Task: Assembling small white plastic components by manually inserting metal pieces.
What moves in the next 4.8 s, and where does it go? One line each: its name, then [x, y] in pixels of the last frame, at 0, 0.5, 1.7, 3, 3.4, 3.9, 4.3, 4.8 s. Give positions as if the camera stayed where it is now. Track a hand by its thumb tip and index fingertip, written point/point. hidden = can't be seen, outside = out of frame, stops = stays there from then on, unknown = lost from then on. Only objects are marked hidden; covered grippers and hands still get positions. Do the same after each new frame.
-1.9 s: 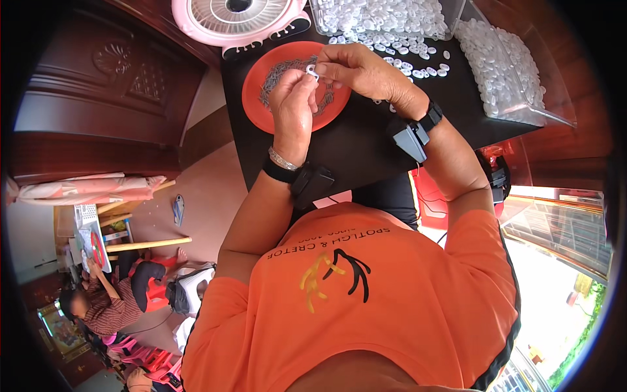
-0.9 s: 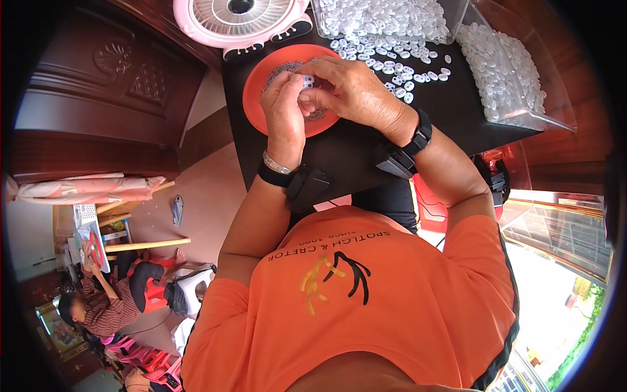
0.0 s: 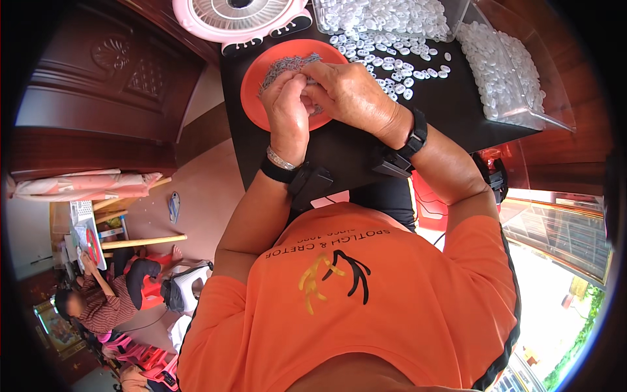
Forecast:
white plastic base piece: hidden hidden hidden hidden hidden [335, 60] [313, 61] [284, 64]
left hand: [297, 76]/[310, 83] [293, 73]/[304, 79] [292, 72]/[301, 83] [292, 63]/[301, 76] [295, 63]/[305, 74] [304, 65]/[315, 73] [291, 60]/[299, 66] [279, 62]/[287, 68]
right hand: [310, 90]/[307, 76] [305, 88]/[308, 68] [302, 94]/[301, 73] [403, 38]/[401, 36] [396, 47]/[396, 46] [339, 64]/[344, 59] [301, 68]/[302, 62] [314, 94]/[311, 87]

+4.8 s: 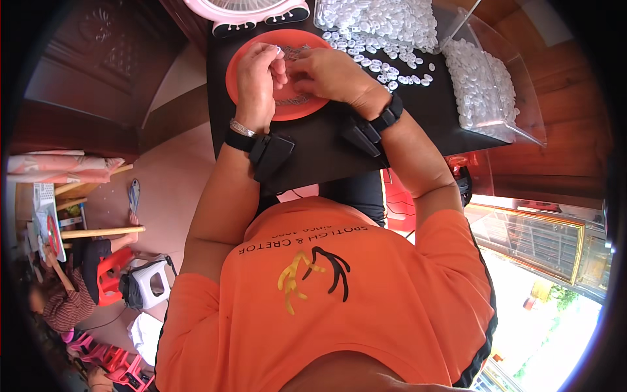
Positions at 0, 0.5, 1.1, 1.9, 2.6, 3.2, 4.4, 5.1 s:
white plastic base piece: [278, 50] [277, 51] [282, 53] [288, 53] stops
left hand: [274, 47]/[280, 54] [271, 48]/[277, 55] [276, 50]/[283, 57] [284, 52]/[290, 57] [291, 54]/[296, 62] [294, 57]/[298, 65] [290, 56]/[293, 62] [291, 58]/[292, 64]
right hand: [300, 84]/[297, 77] [294, 62]/[295, 59] [298, 52]/[303, 59] [298, 51]/[298, 61] [303, 43]/[300, 52] [300, 46]/[299, 54] [355, 49]/[352, 48] [308, 49]/[303, 44]

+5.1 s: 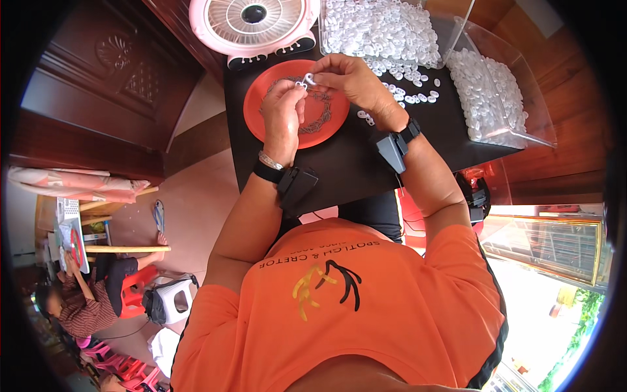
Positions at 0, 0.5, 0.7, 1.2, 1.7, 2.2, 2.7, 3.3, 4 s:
white oval plastic cap: [310, 78] [309, 76] [310, 78] [303, 82] [303, 84] [304, 88] [304, 91] hidden hidden
left hand: [301, 88]/[302, 94] [303, 91]/[306, 96] [302, 91]/[306, 97] [302, 90]/[307, 96] [296, 86]/[306, 94] [294, 86]/[306, 93] [292, 89]/[305, 94] [288, 83]/[301, 93] [289, 81]/[300, 91]
right hand: [316, 78]/[311, 74] [316, 75]/[312, 73] [316, 76]/[312, 74] [312, 83]/[308, 78] [309, 94]/[303, 83] [301, 101]/[299, 78] [300, 100]/[301, 87] [305, 89]/[307, 80] [385, 77]/[380, 72]

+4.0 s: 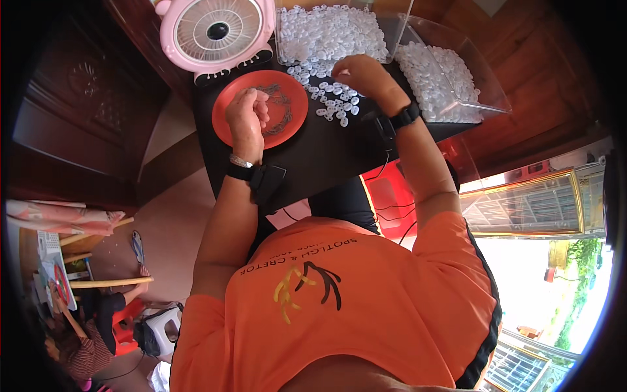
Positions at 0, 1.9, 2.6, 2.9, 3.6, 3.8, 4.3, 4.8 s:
left hand: [252, 91]/[262, 98] [245, 92]/[251, 97] [236, 92]/[242, 95] stops
right hand: [339, 77]/[334, 74] [281, 130]/[273, 123] [271, 130]/[267, 126] [273, 119]/[268, 115] [286, 125]/[286, 122] [288, 123]/[286, 119] [271, 112]/[269, 109] [274, 87]/[269, 84]

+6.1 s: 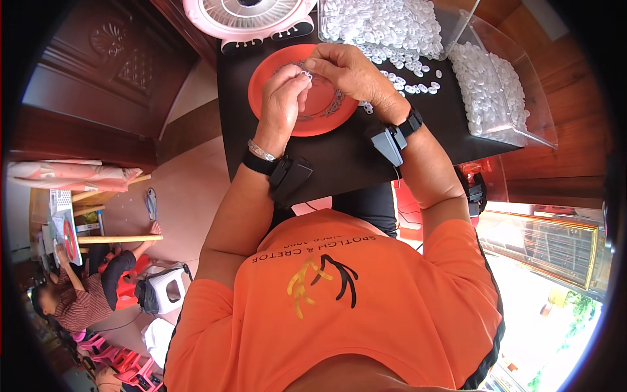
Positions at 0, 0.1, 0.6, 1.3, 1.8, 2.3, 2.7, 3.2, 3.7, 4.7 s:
white oval plastic cap: hidden hidden hidden hidden [349, 56] [310, 63] [308, 65] [296, 66] stops
left hand: [304, 73]/[308, 87] [305, 73]/[308, 86] [305, 76]/[310, 86] [296, 73]/[302, 83] [298, 72]/[302, 82] [299, 71]/[306, 80] [301, 73]/[307, 81] [295, 73]/[302, 78] [287, 69]/[299, 73] [287, 68]/[298, 76]
right hand: [308, 64]/[313, 72] [308, 66]/[313, 73] [304, 69]/[312, 76] [370, 52]/[369, 51] [357, 55]/[359, 51] [316, 59]/[308, 57] [313, 63]/[307, 60] [305, 80]/[297, 65] [301, 84]/[296, 65] [296, 90]/[290, 68]

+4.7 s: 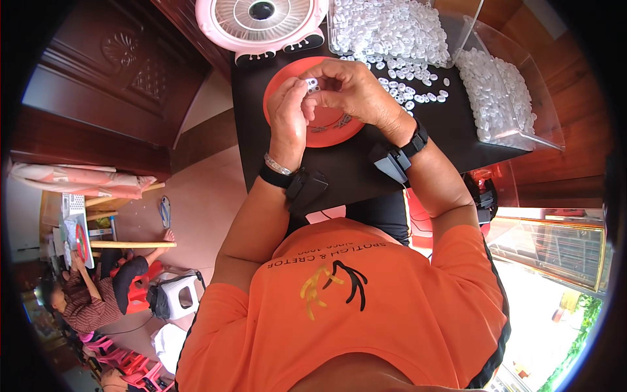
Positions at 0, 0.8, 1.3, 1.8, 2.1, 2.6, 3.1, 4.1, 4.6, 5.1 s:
left hand: [301, 81]/[312, 89] [296, 81]/[306, 93] [294, 82]/[303, 94] [295, 86]/[300, 97] [294, 85]/[301, 95] [296, 84]/[305, 90] [296, 87]/[305, 92] [295, 83]/[305, 88] [296, 81]/[302, 95] [297, 76]/[304, 89]
right hand: [310, 102]/[303, 81] [311, 104]/[306, 83] [310, 104]/[305, 83] [309, 102]/[298, 86] [311, 103]/[298, 85] [308, 99]/[301, 84] [309, 101]/[306, 82] [310, 100]/[305, 81] [490, 24]/[500, 12] [390, 84]/[389, 75]

